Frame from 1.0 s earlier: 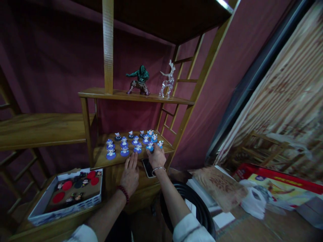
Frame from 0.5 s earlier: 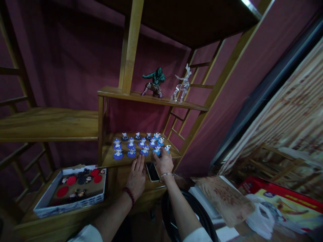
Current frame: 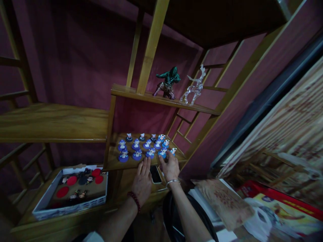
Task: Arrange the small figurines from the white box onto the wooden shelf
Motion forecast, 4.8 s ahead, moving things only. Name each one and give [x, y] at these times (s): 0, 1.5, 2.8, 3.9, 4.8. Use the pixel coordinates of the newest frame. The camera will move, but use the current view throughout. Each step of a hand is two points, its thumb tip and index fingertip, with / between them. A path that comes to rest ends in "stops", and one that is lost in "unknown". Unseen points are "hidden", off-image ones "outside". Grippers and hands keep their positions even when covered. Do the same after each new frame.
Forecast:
left hand: [150, 176]/[150, 171] [144, 190]/[149, 176] [121, 179]/[125, 166] [119, 178]/[124, 162] [119, 177]/[124, 162]
right hand: [161, 156]/[166, 151] [153, 189]/[147, 179] [147, 174]/[140, 168] [140, 139]/[135, 134] [132, 138]/[128, 134]

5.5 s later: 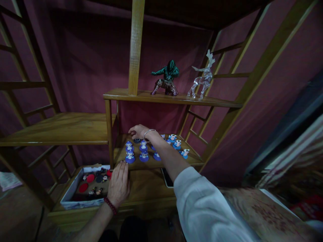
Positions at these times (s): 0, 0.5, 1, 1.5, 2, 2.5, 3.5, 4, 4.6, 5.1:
left hand: [126, 177]/[129, 162] [126, 178]/[128, 163] [126, 178]/[128, 163] [126, 177]/[128, 163] [126, 177]/[128, 163] [124, 179]/[128, 163] [124, 181]/[130, 165] [124, 180]/[130, 165] [123, 181]/[129, 166] [145, 184]/[150, 169]
right hand: [133, 138]/[128, 134] [130, 149]/[122, 144] [130, 148]/[125, 145] [128, 147]/[123, 144] [127, 147]/[122, 144] [127, 150]/[123, 143] [128, 158]/[125, 154] [127, 157]/[124, 154] [146, 143]/[142, 134] [156, 167]/[151, 156]

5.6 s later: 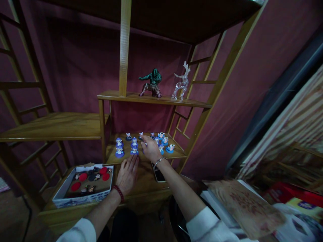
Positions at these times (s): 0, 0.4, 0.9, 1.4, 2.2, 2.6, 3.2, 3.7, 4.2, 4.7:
right hand: [143, 142]/[139, 136] [137, 141]/[133, 135] [136, 143]/[130, 137] [134, 143]/[130, 140] [131, 142]/[129, 137] [131, 135]/[127, 131] stops

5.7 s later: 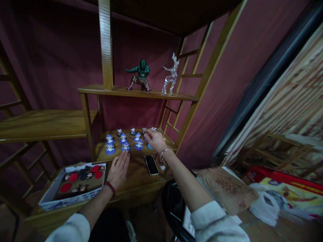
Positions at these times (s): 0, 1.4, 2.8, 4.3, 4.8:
left hand: [125, 169]/[129, 155] [139, 163]/[142, 152] stops
right hand: [145, 135]/[143, 132] [140, 145]/[139, 139] [143, 139]/[140, 135] [138, 138]/[134, 134] [137, 138]/[133, 134]

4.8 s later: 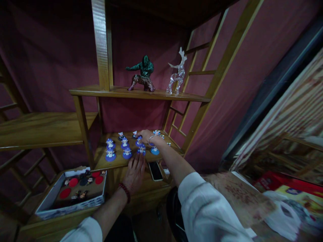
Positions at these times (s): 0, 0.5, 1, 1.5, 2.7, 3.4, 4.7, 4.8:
right hand: [140, 142]/[135, 138] [137, 135]/[134, 130] [138, 137]/[133, 134] [137, 136]/[134, 134] [135, 135]/[133, 132] [148, 133]/[146, 129] [149, 136]/[147, 133] [148, 135]/[146, 133]

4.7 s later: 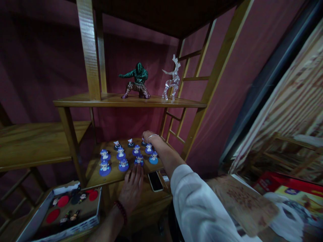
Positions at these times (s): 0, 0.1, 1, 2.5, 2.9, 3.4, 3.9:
right hand: [146, 143]/[143, 140] [145, 143]/[143, 140] [143, 142]/[141, 140] [153, 143]/[151, 138] [150, 150]/[147, 143] [149, 151]/[146, 147] [148, 151]/[145, 147]

